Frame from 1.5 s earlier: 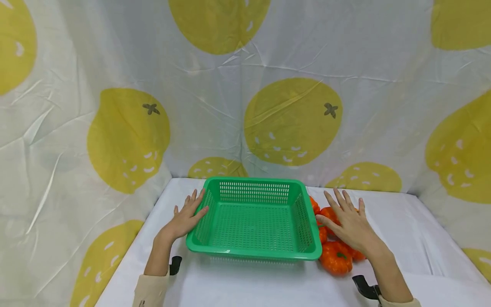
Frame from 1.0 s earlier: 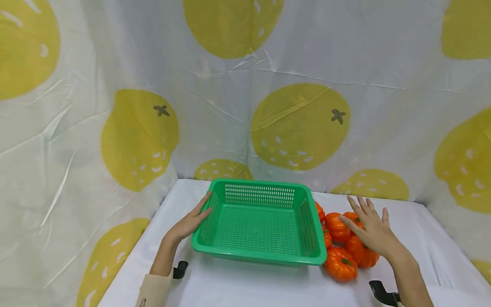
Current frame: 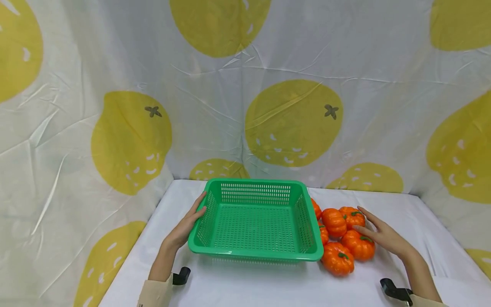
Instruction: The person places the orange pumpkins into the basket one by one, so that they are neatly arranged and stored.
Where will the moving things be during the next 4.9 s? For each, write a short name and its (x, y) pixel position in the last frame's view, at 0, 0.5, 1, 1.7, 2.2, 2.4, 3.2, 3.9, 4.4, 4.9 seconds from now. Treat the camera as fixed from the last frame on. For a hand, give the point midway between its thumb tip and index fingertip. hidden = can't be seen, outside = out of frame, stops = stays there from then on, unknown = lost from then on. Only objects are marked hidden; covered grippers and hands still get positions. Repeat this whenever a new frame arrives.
small orange pumpkin: (352, 218) (352, 218) (350, 214) (353, 206) (348, 190) (336, 185) (262, 181) (232, 192) (229, 205) (231, 209)
right hand: (362, 217) (360, 215) (358, 213) (362, 204) (357, 189) (345, 183) (269, 177) (237, 190) (235, 204) (236, 208)

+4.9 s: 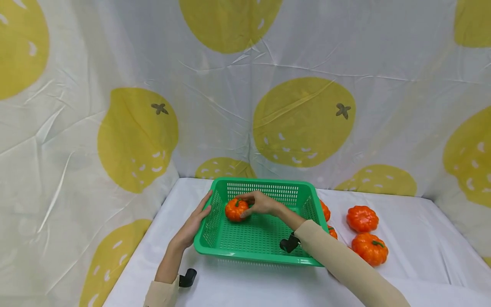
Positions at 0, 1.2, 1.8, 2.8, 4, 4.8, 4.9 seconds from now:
small orange pumpkin: (362, 219) (362, 219) (362, 219) (362, 219) (383, 219) stops
right hand: (242, 208) (241, 205) (257, 188) (363, 205) (377, 212) (371, 213) (372, 212)

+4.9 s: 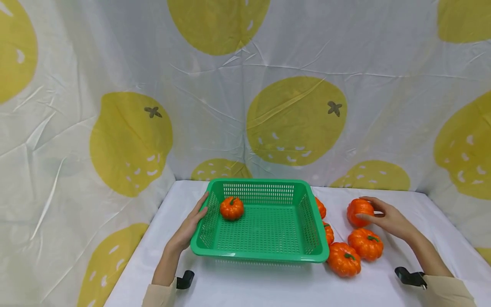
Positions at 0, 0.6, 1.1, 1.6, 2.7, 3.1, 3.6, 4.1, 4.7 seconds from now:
small orange pumpkin: (361, 213) (364, 213) (356, 214) (360, 215) (324, 182) (287, 180) (260, 192) (253, 207) (257, 212)
right hand: (367, 208) (368, 208) (361, 212) (365, 214) (330, 180) (293, 179) (265, 190) (257, 207) (261, 209)

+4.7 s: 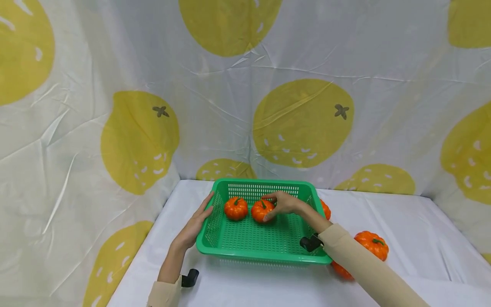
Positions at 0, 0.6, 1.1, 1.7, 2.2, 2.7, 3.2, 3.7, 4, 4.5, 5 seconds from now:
small orange pumpkin: (371, 246) (371, 246) (371, 246) (371, 246) (371, 246) (377, 249) (385, 251) (374, 241) (363, 224) (333, 196) (293, 181)
right hand: (267, 209) (264, 207) (275, 193) (358, 207) (390, 243) (385, 248) (397, 250) (384, 240) (374, 223) (344, 195) (303, 177)

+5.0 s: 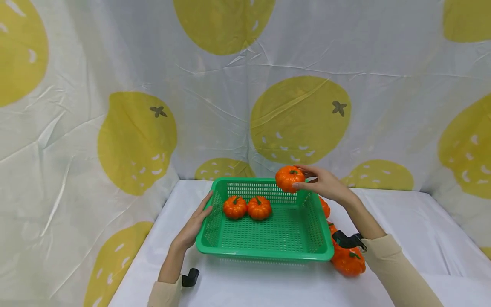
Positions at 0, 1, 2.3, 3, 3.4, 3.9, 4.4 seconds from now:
small orange pumpkin: (290, 179) (284, 199) (282, 209) stops
right hand: (300, 176) (292, 195) (287, 206) (289, 202) (314, 183) (350, 217) (357, 256)

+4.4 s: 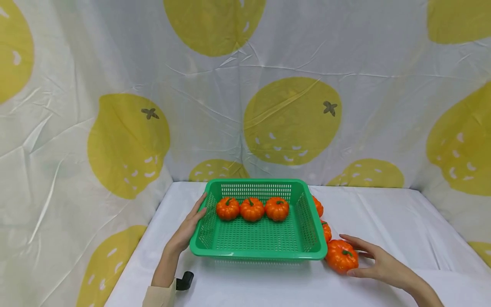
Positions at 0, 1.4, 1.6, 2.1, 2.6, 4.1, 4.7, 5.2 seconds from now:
small orange pumpkin: (341, 256) (330, 207) (303, 202) (255, 202) (233, 208) (228, 236) (224, 234) (224, 234)
right hand: (351, 253) (338, 205) (311, 200) (262, 198) (240, 205) (236, 233) (235, 226) (303, 181)

